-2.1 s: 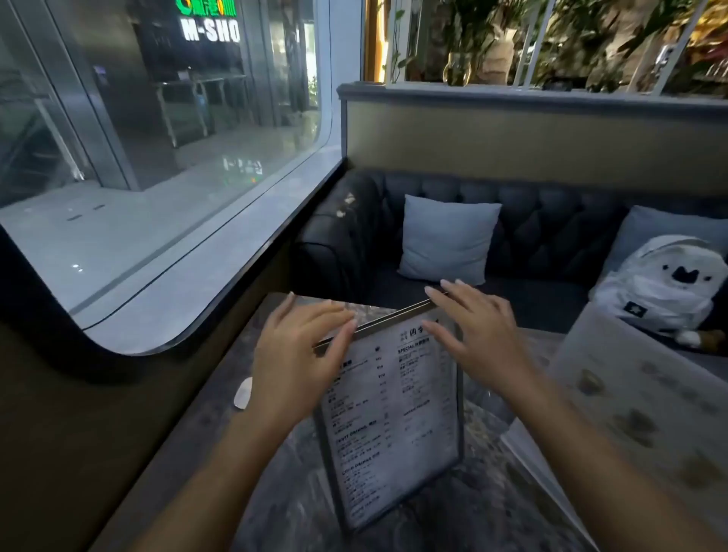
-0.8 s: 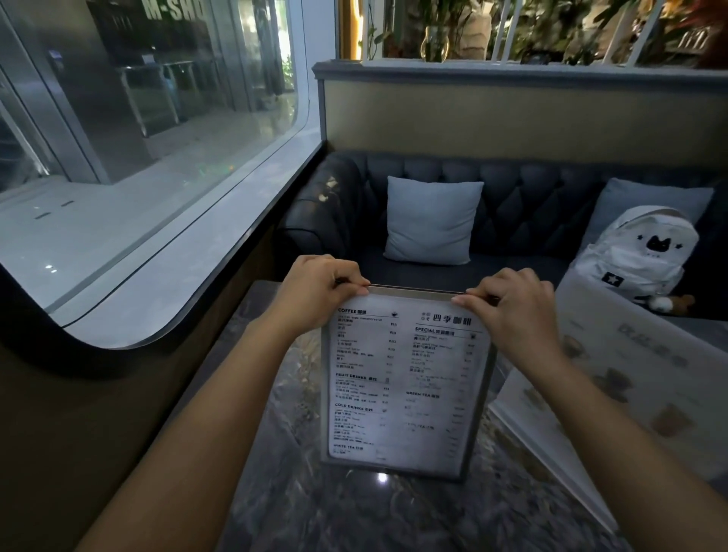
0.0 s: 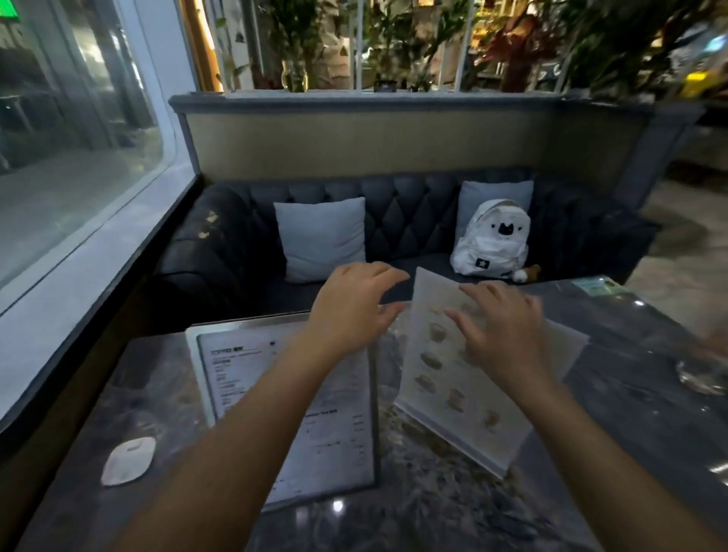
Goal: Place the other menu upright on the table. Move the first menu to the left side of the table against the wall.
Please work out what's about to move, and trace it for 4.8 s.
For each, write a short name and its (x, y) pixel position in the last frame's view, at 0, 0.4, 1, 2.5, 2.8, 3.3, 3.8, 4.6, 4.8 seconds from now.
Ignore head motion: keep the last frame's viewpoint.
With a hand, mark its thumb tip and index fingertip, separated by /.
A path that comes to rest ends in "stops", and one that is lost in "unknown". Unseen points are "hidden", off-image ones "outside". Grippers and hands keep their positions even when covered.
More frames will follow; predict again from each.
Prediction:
gray-framed text menu: (296, 415) (296, 415) (296, 415) (296, 415) (296, 415) (291, 407) (288, 410) outside outside
left hand: (404, 299)/(408, 268) (443, 297)/(465, 268) (428, 294)/(473, 278) (293, 305)/(276, 269) (228, 344)/(174, 305) (226, 427)/(223, 401) (210, 441)/(206, 429) outside outside
right hand: (451, 309)/(460, 288) (543, 334)/(532, 312) (553, 305)/(540, 297) (358, 321)/(364, 283) (343, 357)/(371, 310) (363, 390)/(363, 377) (366, 386)/(361, 385) (177, 450)/(172, 459) (125, 485)/(119, 494)

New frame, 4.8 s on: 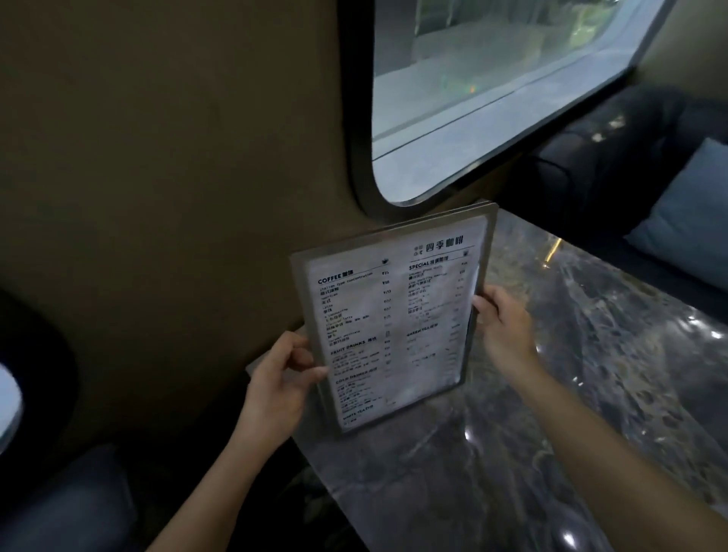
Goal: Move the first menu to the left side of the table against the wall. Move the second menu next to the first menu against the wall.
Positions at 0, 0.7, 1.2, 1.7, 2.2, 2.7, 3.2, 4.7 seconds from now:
gray-framed text menu: (398, 319) (364, 360) (362, 358) (342, 335) (302, 295) (283, 275) (264, 271) (264, 271)
left hand: (324, 369)/(321, 355) (316, 433)/(305, 423) (343, 467)/(321, 445) (312, 438)/(307, 427) (273, 390)/(268, 383) (256, 370)/(252, 369) (256, 366)/(226, 365) outside
right hand: (475, 292)/(466, 294) (433, 301)/(426, 292) (444, 347)/(439, 335) (427, 340)/(424, 331) (388, 306)/(387, 304) (372, 295)/(369, 291) (374, 308)/(380, 300) outside

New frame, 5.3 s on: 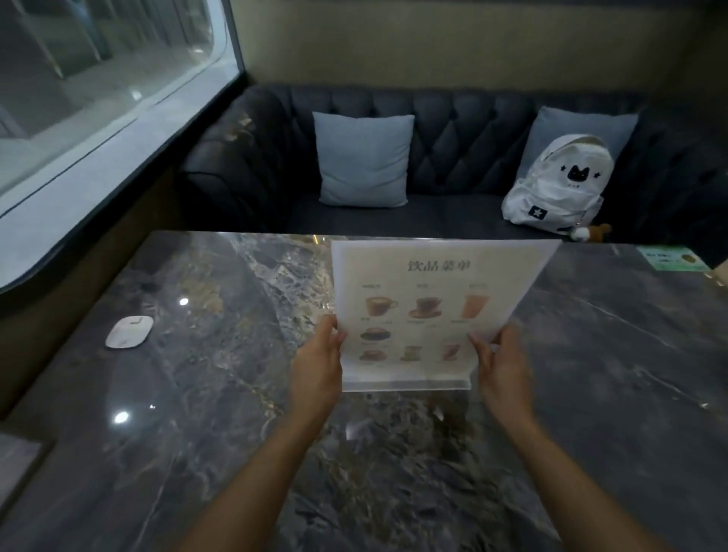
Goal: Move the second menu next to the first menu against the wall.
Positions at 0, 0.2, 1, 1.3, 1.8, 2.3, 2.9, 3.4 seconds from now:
drink picture menu in clear stand: (423, 315) (378, 299) (95, 285) (60, 288) (45, 302) outside outside outside
left hand: (339, 332)/(344, 330) (288, 323)/(295, 326) outside outside outside outside outside outside
right hand: (473, 332)/(483, 335) (427, 309)/(436, 310) (145, 266)/(161, 259) (103, 265)/(113, 264) (114, 276)/(116, 271) (85, 262)/(73, 260) (39, 264)/(27, 268) (28, 269)/(22, 270)

